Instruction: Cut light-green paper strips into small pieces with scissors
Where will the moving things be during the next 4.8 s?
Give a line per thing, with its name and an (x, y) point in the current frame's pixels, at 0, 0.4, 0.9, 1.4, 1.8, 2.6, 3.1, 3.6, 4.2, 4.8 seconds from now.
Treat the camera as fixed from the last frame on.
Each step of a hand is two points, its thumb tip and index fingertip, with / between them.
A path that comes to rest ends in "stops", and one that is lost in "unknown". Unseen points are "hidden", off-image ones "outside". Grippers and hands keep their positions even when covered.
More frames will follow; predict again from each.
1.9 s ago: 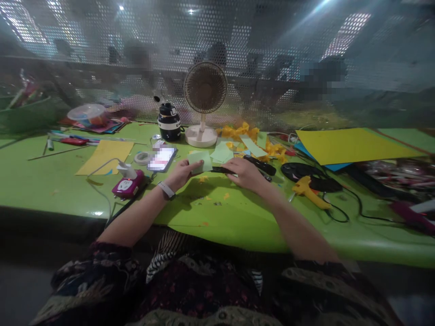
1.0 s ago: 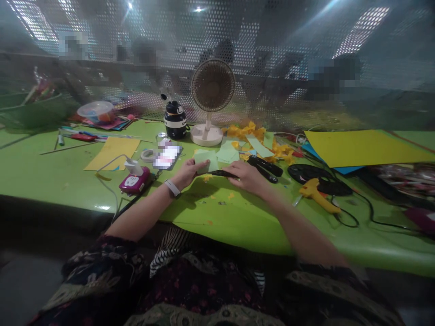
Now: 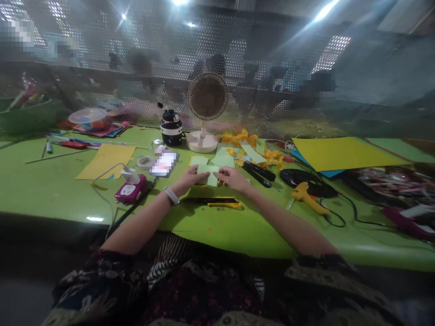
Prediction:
small folded light-green paper: (208, 175) (201, 157) (199, 161) stops
wide light-green paper strip: (224, 158) (224, 158) (224, 158) (232, 138) (226, 153) (219, 166) (217, 172) (219, 171) stops
left hand: (212, 173)/(207, 171) (193, 160)/(187, 155) (197, 162)/(192, 157) (199, 164)/(196, 160) (203, 160)/(209, 172) (213, 172)/(215, 172) (217, 178)/(216, 173) (219, 178)/(218, 170) (223, 186)/(220, 178) (222, 188)/(219, 177)
right hand: (211, 172)/(217, 177) (204, 156)/(210, 159) (224, 168)/(223, 166) (236, 141)/(236, 146) (227, 162)/(223, 162) (217, 177)/(223, 182) (221, 174)/(227, 167) (222, 175)/(225, 182) (225, 173)/(229, 181) (225, 173)/(228, 181)

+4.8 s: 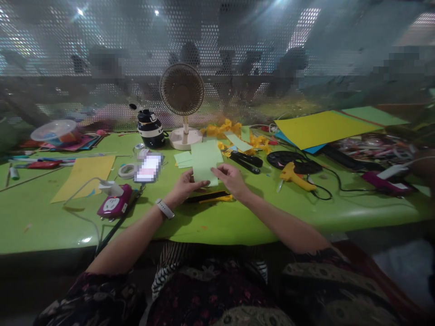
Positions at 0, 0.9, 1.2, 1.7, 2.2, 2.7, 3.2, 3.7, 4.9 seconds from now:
right hand: (210, 168)/(216, 175) (209, 170)/(215, 176) (209, 170)/(215, 176) (211, 168)/(218, 175) (211, 168)/(218, 175) (211, 167)/(219, 176) (212, 167)/(218, 175) (207, 172)/(215, 179) (206, 182)/(212, 181)

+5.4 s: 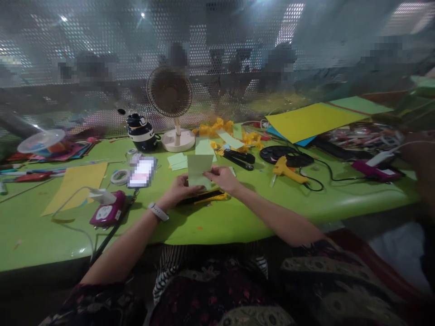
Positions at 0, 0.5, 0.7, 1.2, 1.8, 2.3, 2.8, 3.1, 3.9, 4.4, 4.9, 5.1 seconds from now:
wide light-green paper strip: (200, 170) (200, 170) (200, 170) (201, 167) (200, 166) (197, 166) (192, 165) (195, 169) (191, 158) (196, 163) (189, 163) (180, 155)
left hand: (205, 188)/(202, 181) (204, 187)/(202, 180) (204, 187)/(202, 180) (204, 189)/(202, 182) (204, 189)/(201, 186) (200, 186)/(198, 181) (196, 180)/(192, 178) (197, 180)/(193, 178) (196, 182)/(187, 166) (187, 165)/(187, 169) (191, 172)/(185, 168) (184, 166)/(178, 166)
right hand: (199, 174)/(202, 175) (198, 174)/(203, 176) (199, 173)/(203, 176) (199, 170)/(204, 175) (201, 169)/(210, 174) (197, 186)/(203, 184) (205, 178)/(209, 179) (200, 179)/(207, 181) (200, 180)/(207, 181) (203, 176)/(209, 178) (204, 183)/(204, 186) (205, 190)/(204, 188)

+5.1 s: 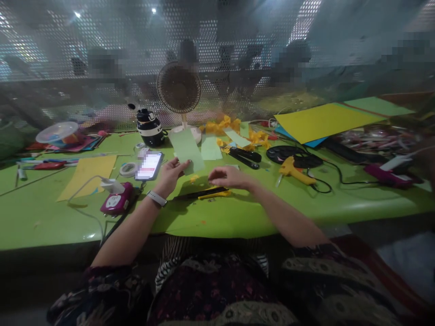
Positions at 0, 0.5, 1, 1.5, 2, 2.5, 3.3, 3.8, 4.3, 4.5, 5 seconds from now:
yellow and black utility knife: (206, 193) (201, 195) (217, 152) (217, 159) (212, 167) (210, 167) (208, 171) (206, 172) (200, 192) (205, 191) (205, 191)
wide light-green paper strip: (187, 150) (184, 153) (185, 153) (181, 151) (181, 152) (177, 151) (179, 151) (182, 152) (183, 152) (189, 157) (203, 168)
left hand: (191, 162)/(185, 162) (182, 154)/(181, 159) (183, 154)/(183, 161) (179, 153)/(178, 161) (178, 154)/(179, 159) (174, 154)/(176, 158) (178, 154)/(179, 156) (179, 155)/(180, 155) (181, 155)/(182, 158) (190, 159)/(189, 163) (202, 168)/(200, 172)
right hand: (210, 186)/(209, 184) (209, 200)/(209, 194) (223, 159)/(222, 151) (222, 164)/(218, 157) (216, 171)/(211, 165) (216, 171)/(211, 166) (213, 174)/(207, 169) (213, 174)/(206, 169) (208, 192)/(203, 189) (208, 182)/(202, 178) (210, 169)/(212, 154)

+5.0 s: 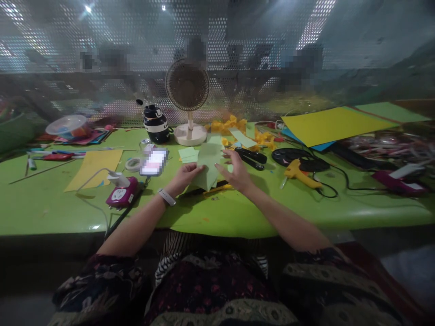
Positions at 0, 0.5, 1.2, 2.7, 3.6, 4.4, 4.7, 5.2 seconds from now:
wide light-green paper strip: (207, 166) (221, 159) (219, 164) (210, 162) (210, 164) (212, 169) (211, 172) (209, 168)
small light-green paper piece: hidden (193, 165) (188, 153) stops
left hand: (207, 166)/(204, 170) (192, 153)/(189, 161) (186, 145)/(180, 148) (212, 169)/(210, 162) (212, 168)/(212, 167) (217, 178)/(215, 174) (218, 183)/(216, 179) (214, 181)/(212, 174)
right hand: (215, 167)/(218, 153) (232, 147)/(237, 151) (226, 152)/(230, 155) (213, 166)/(223, 174) (211, 167)/(224, 174) (216, 162)/(223, 168) (216, 162)/(223, 169) (209, 178)/(216, 178)

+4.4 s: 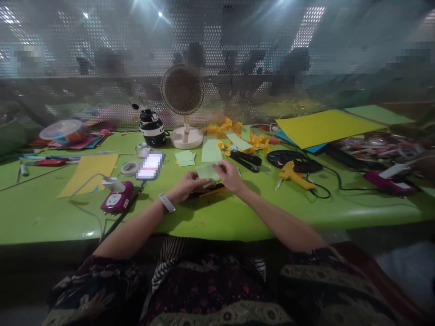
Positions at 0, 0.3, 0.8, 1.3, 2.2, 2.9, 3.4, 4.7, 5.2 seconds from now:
yellow and black utility knife: (209, 190) (209, 190) (209, 190) (209, 190) (209, 190) (209, 190) (209, 190) (205, 181) (221, 155)
wide light-green paper strip: (207, 172) (207, 175) (205, 171) (202, 168) (208, 161) (206, 166) (207, 167) (188, 155) (185, 154)
left hand: (212, 181)/(211, 177) (214, 186)/(211, 182) (209, 184)/(208, 177) (206, 180)/(203, 174) (201, 172)/(195, 158) (207, 176)/(203, 173) (208, 178)/(203, 173) (188, 154)/(186, 158) (185, 154)/(183, 157)
right hand: (212, 165)/(219, 171) (211, 165)/(219, 172) (204, 181)/(212, 181) (212, 172)/(220, 176) (213, 170)/(221, 173) (210, 180)/(214, 180) (209, 183)/(215, 183) (212, 184)/(208, 179) (230, 160)/(224, 151)

